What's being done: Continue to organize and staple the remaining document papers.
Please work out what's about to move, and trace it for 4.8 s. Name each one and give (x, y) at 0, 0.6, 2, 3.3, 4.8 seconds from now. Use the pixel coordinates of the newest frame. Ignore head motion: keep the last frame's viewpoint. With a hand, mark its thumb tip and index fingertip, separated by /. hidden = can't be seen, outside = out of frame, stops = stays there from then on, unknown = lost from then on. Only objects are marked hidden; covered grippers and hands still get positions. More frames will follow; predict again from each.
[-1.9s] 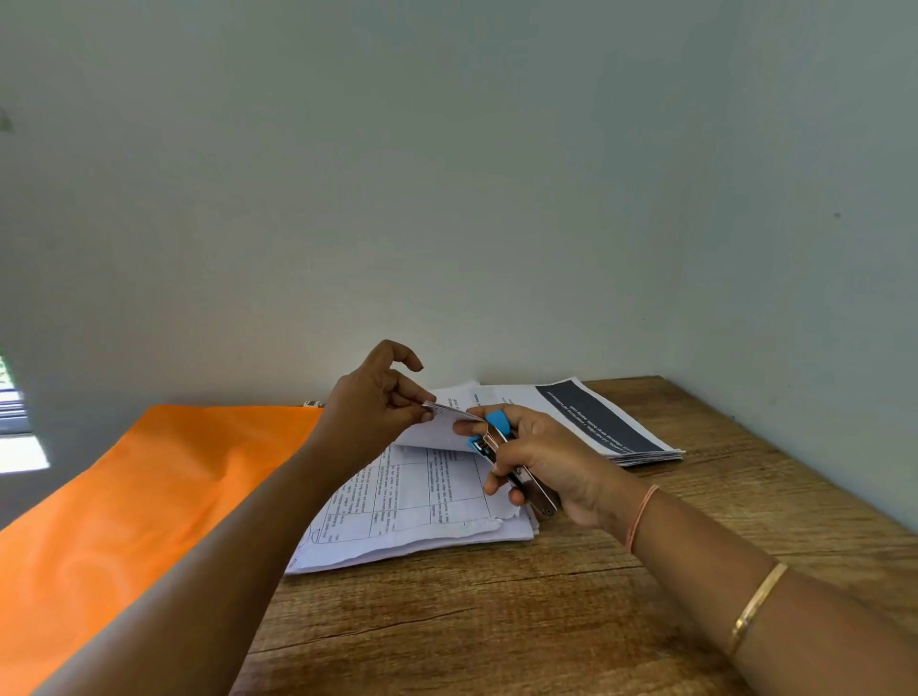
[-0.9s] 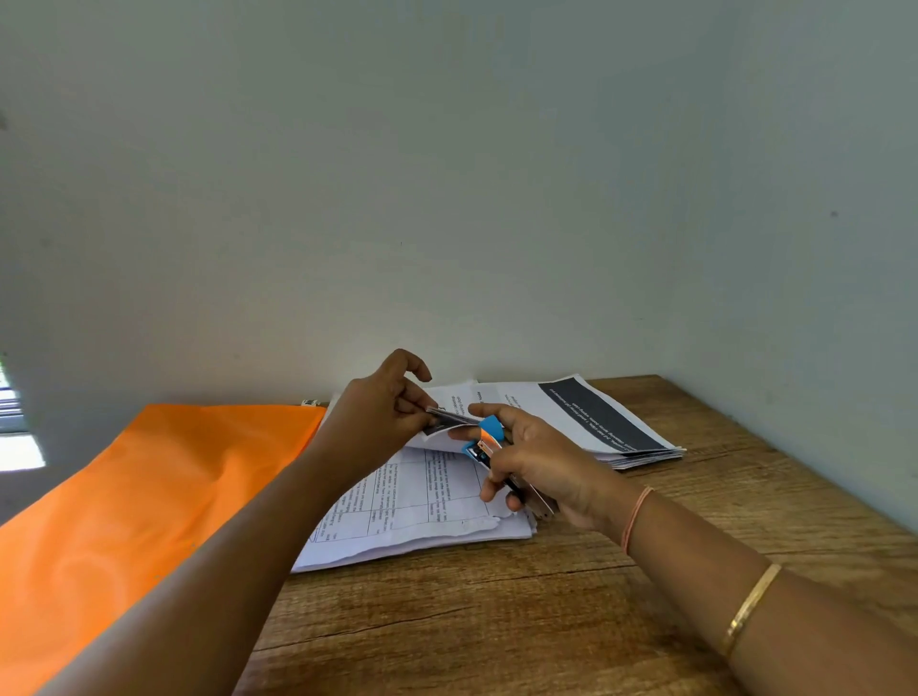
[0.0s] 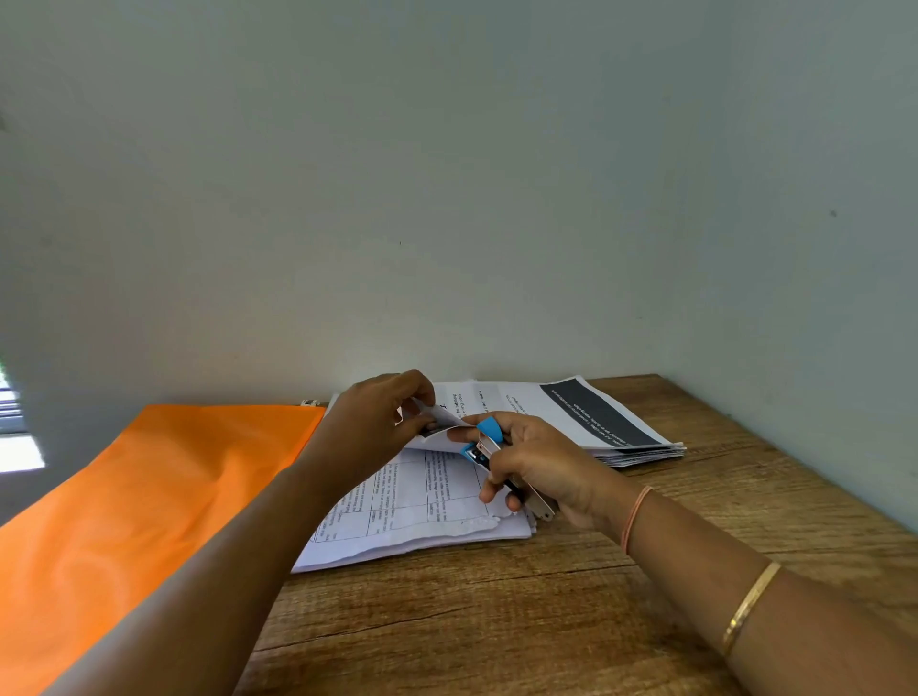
blue and silver stapler: (511, 468) (511, 468) (520, 464) (508, 471) (481, 470)
document with black header and footer: (552, 410) (553, 410) (554, 410) (555, 413) (540, 427)
left hand: (432, 412)/(433, 401) (430, 413)/(438, 409) (448, 435)/(449, 403) (408, 393)/(394, 406) (431, 453)/(435, 450)
right hand: (487, 476)/(447, 434) (488, 473)/(449, 431) (491, 463)/(463, 423) (479, 454)/(454, 427) (456, 429)/(476, 398)

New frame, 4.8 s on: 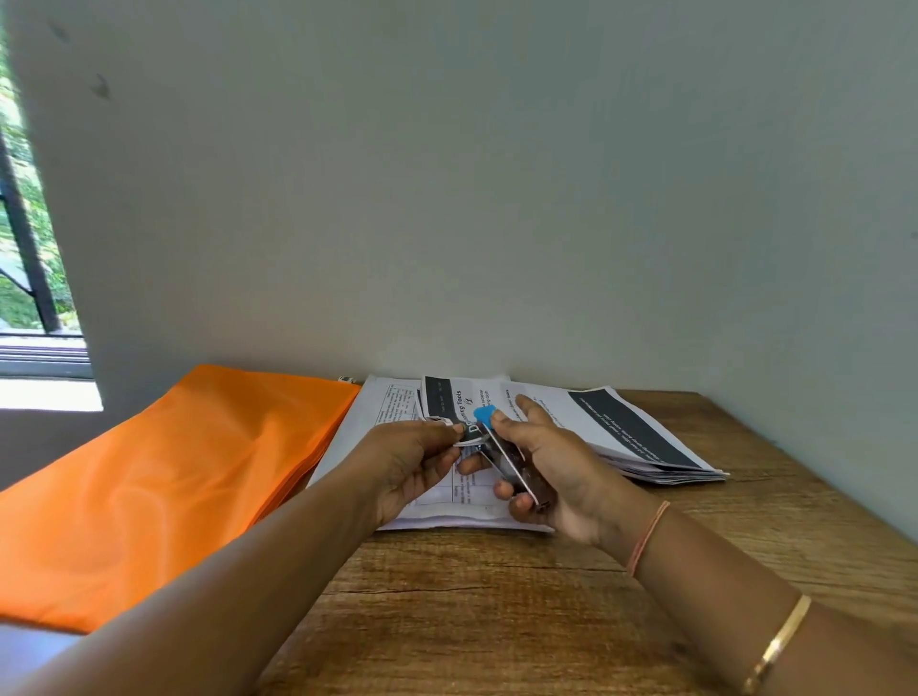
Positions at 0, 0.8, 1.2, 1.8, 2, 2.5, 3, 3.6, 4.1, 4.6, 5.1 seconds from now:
blue and silver stapler: (509, 459) (510, 465) (509, 466) (507, 464) (507, 465) (505, 468) (505, 473) (503, 481) (549, 454) (691, 448) (709, 457)
document with black header and footer: (574, 423) (571, 423) (570, 424) (567, 425) (567, 425) (567, 425) (567, 427) (568, 431) (478, 423) (537, 441) (529, 439)
left hand: (463, 435)/(466, 434) (473, 436)/(475, 434) (466, 437)/(467, 428) (468, 435)/(471, 435) (467, 435)/(470, 436) (466, 442)/(474, 443) (489, 411)/(484, 433) (487, 419)/(483, 438) (466, 450)/(465, 451) (409, 425)/(385, 415) (455, 450)/(454, 419)
right hand: (490, 415)/(511, 389) (486, 419)/(487, 400) (479, 427)/(466, 431) (480, 421)/(473, 410) (480, 421)/(472, 406) (480, 424)/(472, 404) (477, 420)/(477, 385) (479, 429)/(475, 387) (510, 438)/(496, 423) (666, 448)/(676, 447) (674, 419)/(689, 412)

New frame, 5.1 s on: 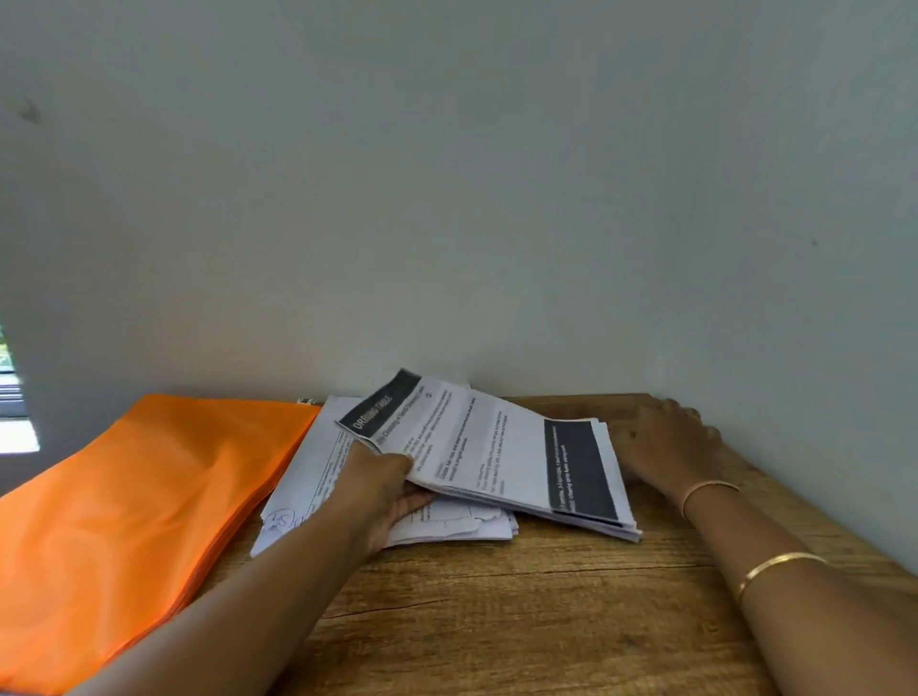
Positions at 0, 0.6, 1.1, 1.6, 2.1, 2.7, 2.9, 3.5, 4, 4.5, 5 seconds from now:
blue and silver stapler: (649, 452) (672, 461) stops
document with black header and footer: (488, 449) (449, 433) (446, 355) (448, 341) (402, 452) (431, 458) (435, 453) (448, 352) (448, 361) (432, 405) (398, 394)
stack of white printed papers: (323, 471) (323, 471) (323, 471) (323, 471) (323, 471) (444, 551) (444, 556) hidden hidden hidden hidden
left hand: (415, 465)/(413, 434) (319, 357)/(290, 302) (356, 361)/(344, 336) (355, 405)/(353, 367) (313, 475)/(308, 457) (365, 456)/(355, 459) (371, 452)/(358, 442) (372, 393)/(336, 342) (361, 393)/(335, 349) (376, 425)/(380, 408) (394, 418)/(396, 410)
right hand: (623, 420)/(637, 412) (524, 403)/(533, 387) (521, 384)/(513, 367) (517, 396)/(512, 374) (476, 464)/(457, 433) (509, 449)/(513, 435) (522, 458)/(512, 455) (516, 386)/(519, 365) (535, 380)/(530, 375) (533, 395)/(520, 415) (455, 419)/(437, 419)

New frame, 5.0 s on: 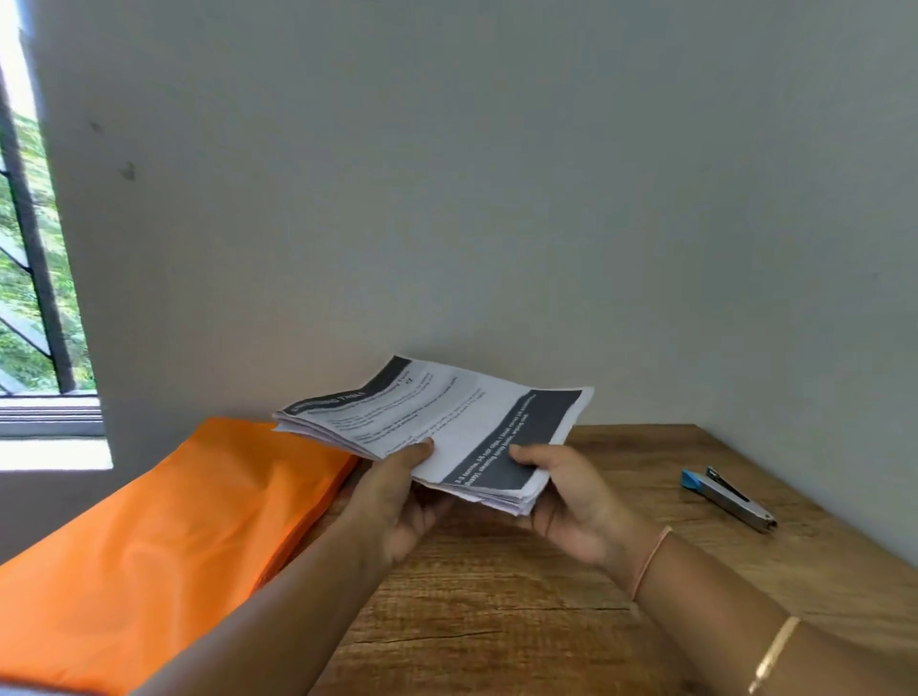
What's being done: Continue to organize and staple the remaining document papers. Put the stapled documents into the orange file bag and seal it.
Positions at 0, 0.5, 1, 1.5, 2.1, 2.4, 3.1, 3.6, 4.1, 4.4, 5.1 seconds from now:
document with black header and footer: (445, 423) (511, 428) (504, 451) (498, 472) (505, 420) (504, 441) (471, 466) (499, 475) (473, 498) stops
left hand: (442, 446)/(443, 439) (382, 449)/(382, 450) (388, 486)/(406, 487) (393, 489)/(406, 466) (384, 475)/(370, 438) (384, 461)/(388, 456) (420, 504)/(419, 470) (409, 472)/(417, 480) (376, 498)/(375, 489) (396, 502)/(372, 457) (403, 509)/(397, 462)
right hand: (501, 449)/(482, 448) (596, 455)/(572, 450) (606, 451)/(595, 456) (618, 467)/(597, 446) (595, 451)/(598, 432) (615, 453)/(603, 438) (586, 467)/(576, 465) (597, 492)/(589, 497) (565, 505)/(561, 516) (540, 494)/(540, 460) (499, 518)/(508, 510)

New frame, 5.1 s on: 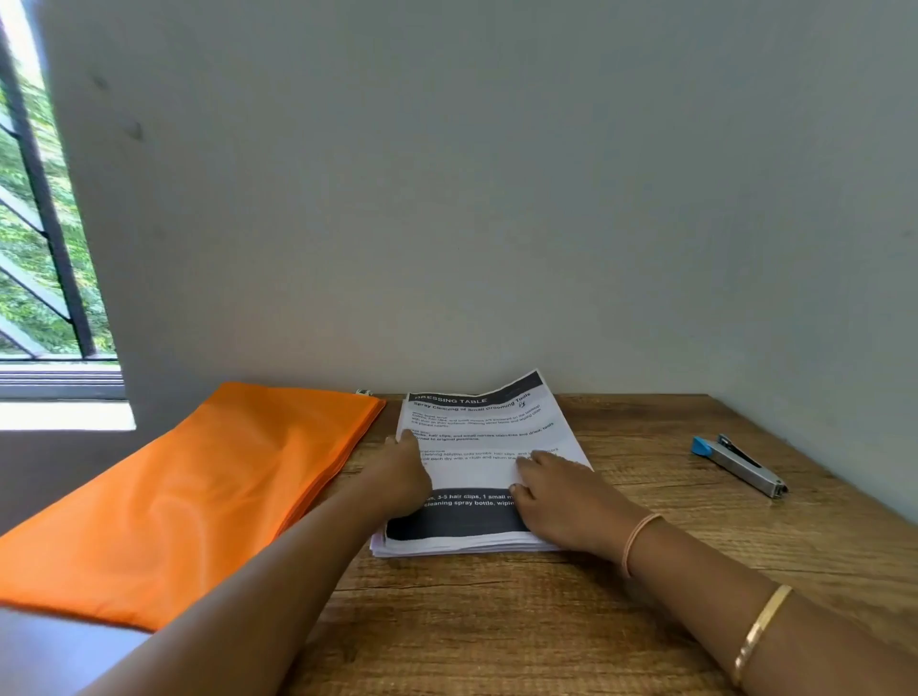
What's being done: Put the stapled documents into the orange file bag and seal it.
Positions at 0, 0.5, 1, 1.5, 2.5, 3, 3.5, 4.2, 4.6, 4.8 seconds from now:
document with black header and footer: (478, 459) (508, 460) stops
orange file bag: (204, 481) (204, 481) (170, 487) (157, 491) (208, 488) (168, 484) (185, 475) (182, 523) (193, 499) (198, 466)
left hand: (415, 469)/(408, 425) (286, 476)/(300, 443) (210, 648)/(292, 502) (238, 620)/(300, 489) (253, 632)/(304, 482) (250, 628)/(299, 483) (317, 522)/(272, 474) (290, 476)/(272, 474) (271, 411)/(263, 416) (227, 359)/(221, 371)
right hand: (509, 479)/(518, 472) (401, 489)/(389, 455) (222, 606)/(238, 569) (237, 589)/(262, 595) (383, 384)/(393, 379) (354, 384)/(364, 370) (339, 518)/(330, 481) (326, 487)/(317, 453) (273, 479)/(271, 492) (251, 474)/(289, 515)

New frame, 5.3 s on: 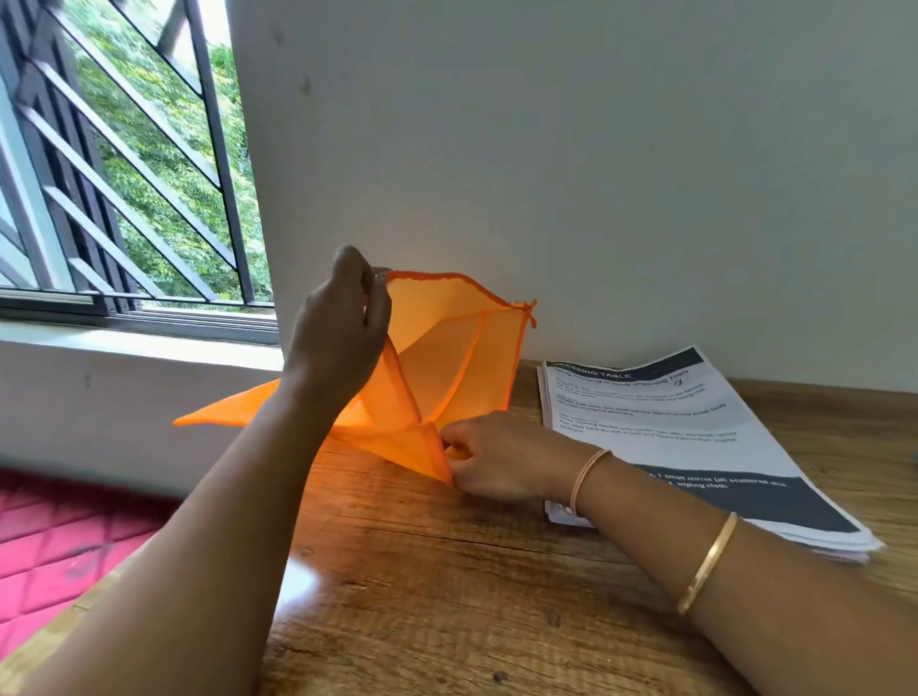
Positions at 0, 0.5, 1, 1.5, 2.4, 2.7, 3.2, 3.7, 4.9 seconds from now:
document with black header and footer: (667, 435) (667, 435) (667, 435) (667, 435) (667, 435) (667, 435) (638, 440) (599, 437) (665, 448)
orange file bag: (402, 373) (438, 352) (456, 411) (454, 445) (460, 417) (453, 411) (463, 418) (466, 415) (441, 427)
left hand: (380, 270)/(368, 276) (359, 242)/(355, 252) (441, 318)/(468, 324) (470, 372)/(514, 377) (415, 345)/(475, 279) (393, 346)/(451, 280) (414, 356)/(459, 290) (416, 358)/(455, 291) (415, 375)/(441, 309)
right hand: (432, 456)/(437, 463) (499, 428)/(464, 362) (498, 421)/(531, 417) (506, 436)/(501, 444) (537, 386)/(535, 406) (741, 408)/(727, 407) (739, 426)/(727, 425) (696, 433)/(679, 420) (766, 445)/(753, 386)

